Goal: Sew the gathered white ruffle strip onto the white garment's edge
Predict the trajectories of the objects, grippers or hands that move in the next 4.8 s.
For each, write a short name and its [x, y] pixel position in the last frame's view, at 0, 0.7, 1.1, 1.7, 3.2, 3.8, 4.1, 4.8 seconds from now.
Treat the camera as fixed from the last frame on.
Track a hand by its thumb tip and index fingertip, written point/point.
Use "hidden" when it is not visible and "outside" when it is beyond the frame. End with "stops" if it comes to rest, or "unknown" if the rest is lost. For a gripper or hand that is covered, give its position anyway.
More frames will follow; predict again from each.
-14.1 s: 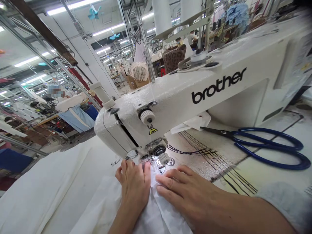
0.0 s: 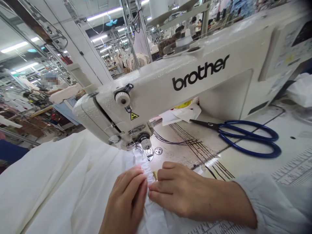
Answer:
white garment: [71, 185] [68, 186] [68, 185] [63, 186] [74, 173] [67, 176] [65, 177] [63, 180]
gathered white ruffle strip: [150, 189] [148, 188] [146, 185] [148, 188] [151, 186] [145, 185] [147, 183] [143, 182]
left hand: [141, 186]/[147, 180] [140, 179]/[146, 171] [136, 165]/[141, 161] [139, 168]/[145, 165] [139, 183]/[149, 178] [137, 175]/[147, 167] [141, 175]/[147, 167] [137, 168]/[146, 162]
right hand: [154, 194]/[159, 198] [157, 192]/[164, 199] [148, 179]/[151, 180] [151, 178]/[154, 182] [167, 204]/[172, 206] [163, 188]/[158, 193] [160, 189]/[155, 192] [157, 189]/[149, 190]

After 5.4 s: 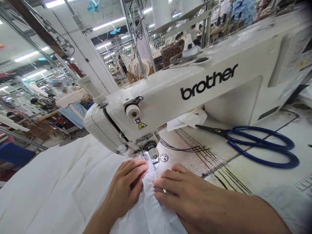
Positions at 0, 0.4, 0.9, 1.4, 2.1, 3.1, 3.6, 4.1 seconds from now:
white garment: [73, 189] [73, 190] [72, 190] [74, 183] [63, 198] [71, 196] [66, 213] outside
gathered white ruffle strip: [150, 194] [152, 187] [157, 190] [155, 187] [152, 186] [155, 193] [157, 195] [170, 208]
left hand: [143, 174]/[150, 168] [141, 172]/[149, 167] [139, 174]/[148, 167] [137, 171]/[146, 164] [115, 189]/[117, 172] [147, 182]/[152, 172] [146, 180]/[146, 166] unknown
right hand: [171, 205]/[161, 204] [162, 222]/[166, 217] [172, 214]/[176, 220] [169, 219]/[177, 224] outside/[170, 221] outside/[172, 219] outside outside

